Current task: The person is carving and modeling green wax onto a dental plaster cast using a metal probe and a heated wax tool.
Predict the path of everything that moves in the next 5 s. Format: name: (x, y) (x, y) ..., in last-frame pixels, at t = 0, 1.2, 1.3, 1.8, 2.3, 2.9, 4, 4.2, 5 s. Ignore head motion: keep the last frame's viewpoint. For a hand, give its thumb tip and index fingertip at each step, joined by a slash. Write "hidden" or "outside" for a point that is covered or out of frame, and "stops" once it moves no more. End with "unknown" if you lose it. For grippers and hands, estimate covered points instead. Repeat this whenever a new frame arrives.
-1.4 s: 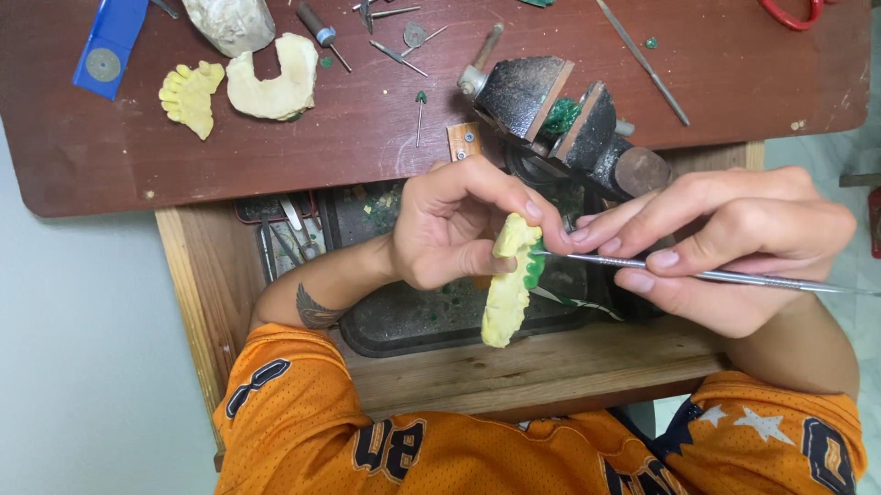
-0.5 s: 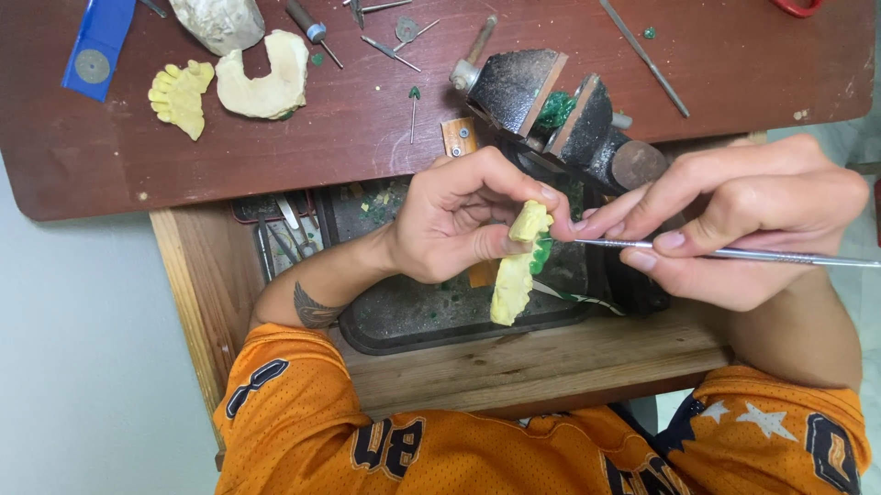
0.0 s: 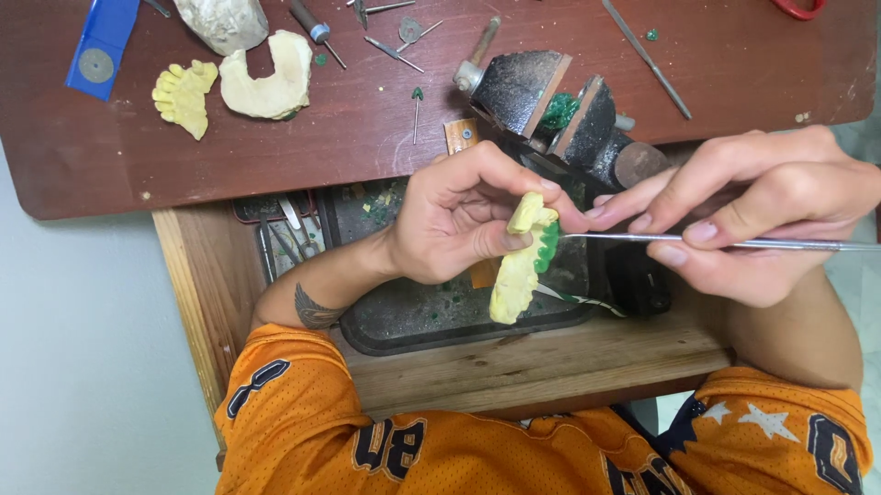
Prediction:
yellow dental plaster cast: (522, 258) (535, 262) (535, 259) (535, 257) (547, 262) (546, 267) (543, 303) (542, 303) (538, 290)
green wax teeth pattern: (548, 246) (551, 253) (551, 249) (554, 246) (569, 231) hidden (580, 282) (580, 282) (582, 265)
double-ended metal probe: (730, 242) (736, 269) (731, 263) (740, 245) (729, 180) (670, 198) (646, 248) (646, 248) (690, 216)
left hand: (523, 245)/(536, 194) (532, 253)/(548, 203) (533, 248)/(547, 201) (537, 247)/(551, 195) (537, 252)/(551, 205) (548, 244)/(573, 232) (551, 277)/(560, 294) (554, 279)/(561, 295) (546, 268)/(546, 276)
right hand: (665, 248)/(725, 245) (629, 256)/(722, 280) (630, 256)/(723, 276) (642, 242)/(732, 262) (649, 234)/(695, 234) (578, 257)/(671, 250) (570, 285)/(639, 302) (567, 286)/(639, 304) (567, 280)/(665, 284)

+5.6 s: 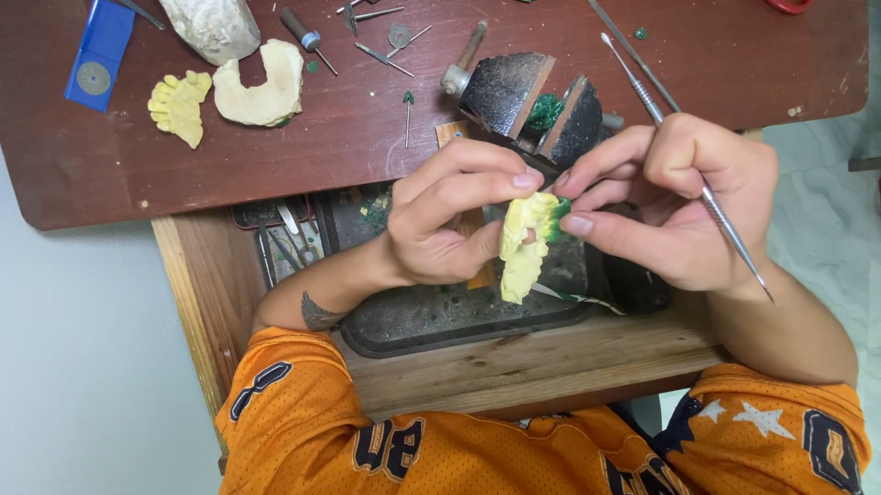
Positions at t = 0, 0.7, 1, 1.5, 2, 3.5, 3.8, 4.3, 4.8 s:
yellow dental plaster cast: (526, 245) (513, 243) (511, 244) (516, 246) (519, 248) (538, 308) (540, 309) (534, 289) (478, 207)
green wax teeth pattern: (557, 221) (589, 216) (653, 226) (660, 239) (639, 224) (590, 214) (592, 239) (594, 232) (586, 232)
double-ended metal probe: (687, 165) (715, 143) (734, 137) (732, 138) (727, 136) (759, 153) (770, 177) (782, 189) (817, 213)
left hand: (531, 226)/(526, 185) (517, 227)/(507, 183) (515, 229)/(506, 185) (520, 229)/(509, 189) (524, 230)/(514, 190) (536, 304)/(544, 281) (536, 302)/(549, 281) (528, 283)/(534, 261) (495, 205)/(483, 158)
right hand: (583, 234)/(684, 201) (621, 218)/(703, 168) (673, 230)/(755, 173) (681, 241)/(758, 175) (663, 234)/(748, 173) (623, 238)/(739, 227) (608, 258)/(733, 259) (602, 261)/(717, 268) (586, 246)/(703, 280)

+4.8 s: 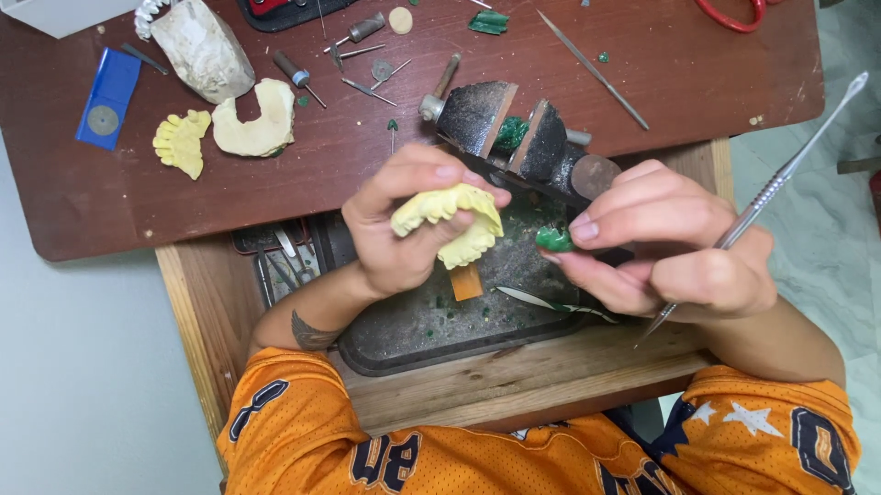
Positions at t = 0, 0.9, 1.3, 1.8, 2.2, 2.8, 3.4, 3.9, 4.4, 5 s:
yellow dental plaster cast: (454, 220) (471, 202) (473, 198) (516, 250) (516, 257) (518, 253) (509, 261) (509, 260) (510, 264) (509, 270)
green wax teeth pattern: (555, 239) (545, 244) (548, 259) (539, 287) (539, 290) (516, 282) (514, 287) (514, 289) (515, 292) (513, 297)
double-ended metal probe: (753, 210) (764, 230) (763, 231) (753, 269) (746, 269) (722, 249) (695, 238) (699, 240) (694, 239) (692, 250)
left hand: (472, 218)/(454, 176) (457, 184)/(440, 169) (438, 224)/(442, 189) (498, 295)/(492, 250) (497, 296)/(494, 252) (517, 300)/(497, 248) (511, 297)/(500, 257) (520, 300)/(500, 263) (518, 308)/(496, 257) (512, 305)/(496, 271)
right hand: (557, 252)/(661, 277) (567, 246)/(650, 286) (563, 257)/(657, 291) (560, 297)/(643, 321) (556, 293)/(638, 320) (532, 277)/(614, 295) (534, 279)/(607, 298) (537, 275)/(614, 300) (535, 282)/(612, 298) (529, 284)/(607, 310)

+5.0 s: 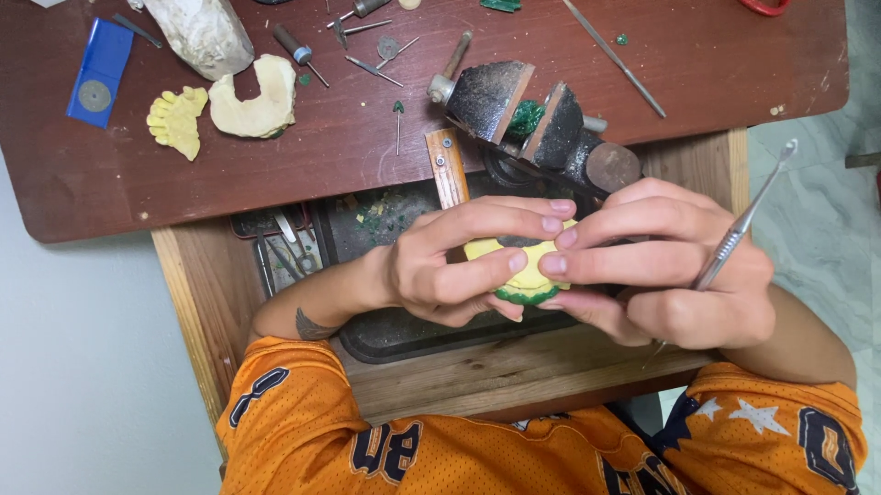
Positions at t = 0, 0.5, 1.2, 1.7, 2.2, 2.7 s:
yellow dental plaster cast: (523, 267) (523, 270) (515, 281) (534, 265) (509, 234) (514, 240)
green wax teeth pattern: (527, 296) (521, 296) (517, 308) (552, 292) (550, 259) (552, 259)
double-ended metal probe: (723, 253) (721, 250) (705, 276) (717, 207) (719, 214) (720, 218)
left hand: (524, 304)/(511, 269) (527, 323)/(521, 255) (527, 316)/(516, 271) (495, 285)/(526, 239) (516, 301)/(468, 225) (515, 311)/(470, 220)
right hand: (543, 283)/(626, 313) (548, 292)/(642, 316) (543, 300)/(621, 333) (585, 284)/(681, 283) (565, 289)/(686, 286) (564, 291)/(688, 290)

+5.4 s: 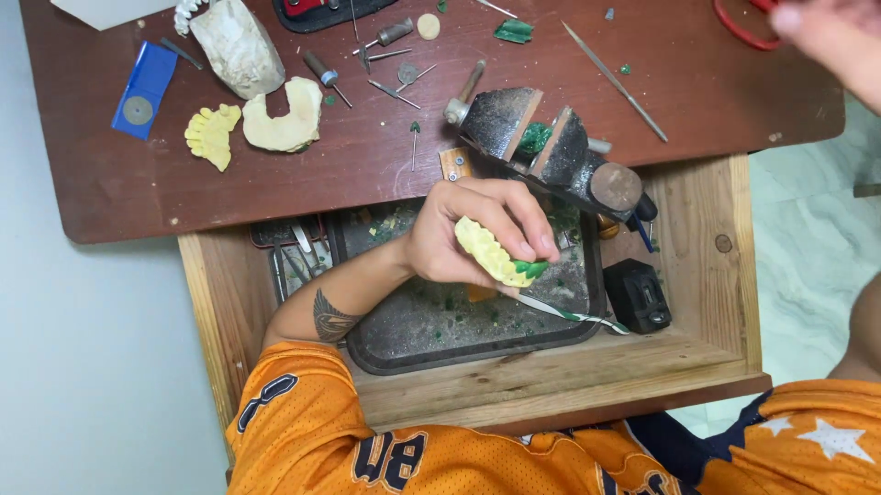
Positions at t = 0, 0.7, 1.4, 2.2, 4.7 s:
yellow dental plaster cast: (491, 253) (498, 240) (484, 236) (482, 244) (478, 202)
green wax teeth pattern: (530, 268) (528, 258) (513, 247) (515, 237) (506, 195)
left hand: (515, 299)/(519, 262) (505, 289)/(519, 230) (488, 270)/(491, 194) (482, 287)/(480, 201) (491, 229)/(461, 162)
right hand: (789, 20)/(803, 21) (748, 184)/(758, 170) (764, 199)/(772, 189) (741, 250)/(746, 242) outside/(851, 139)

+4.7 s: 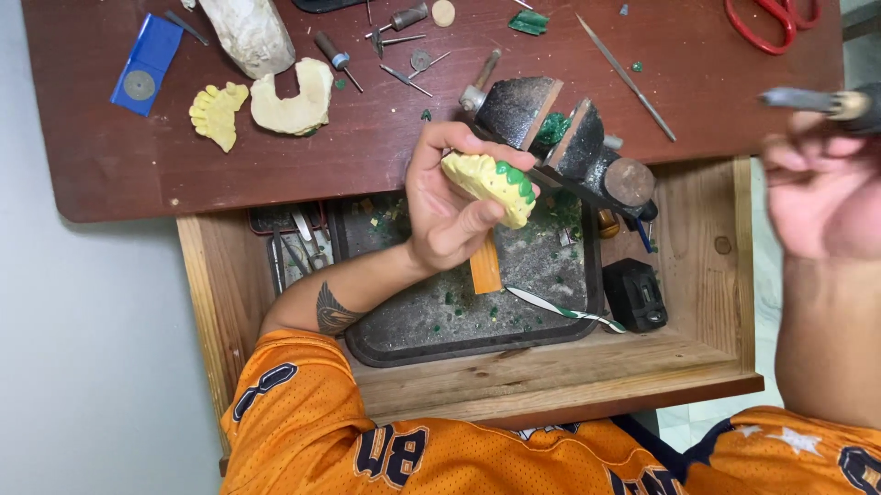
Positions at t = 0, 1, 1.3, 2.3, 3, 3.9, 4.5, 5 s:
heated wax tool with green and blue handle: (864, 107) (732, 160) (729, 159) (722, 182) (693, 196) stops
left hand: (501, 214)/(472, 147) (499, 191)/(477, 127) (498, 193)/(479, 125) (500, 197)/(482, 129) stops
right hand: outside/(851, 130) (719, 173)/(750, 135) (714, 171)/(749, 133) (711, 199)/(745, 159) (674, 224)/(711, 174) stops

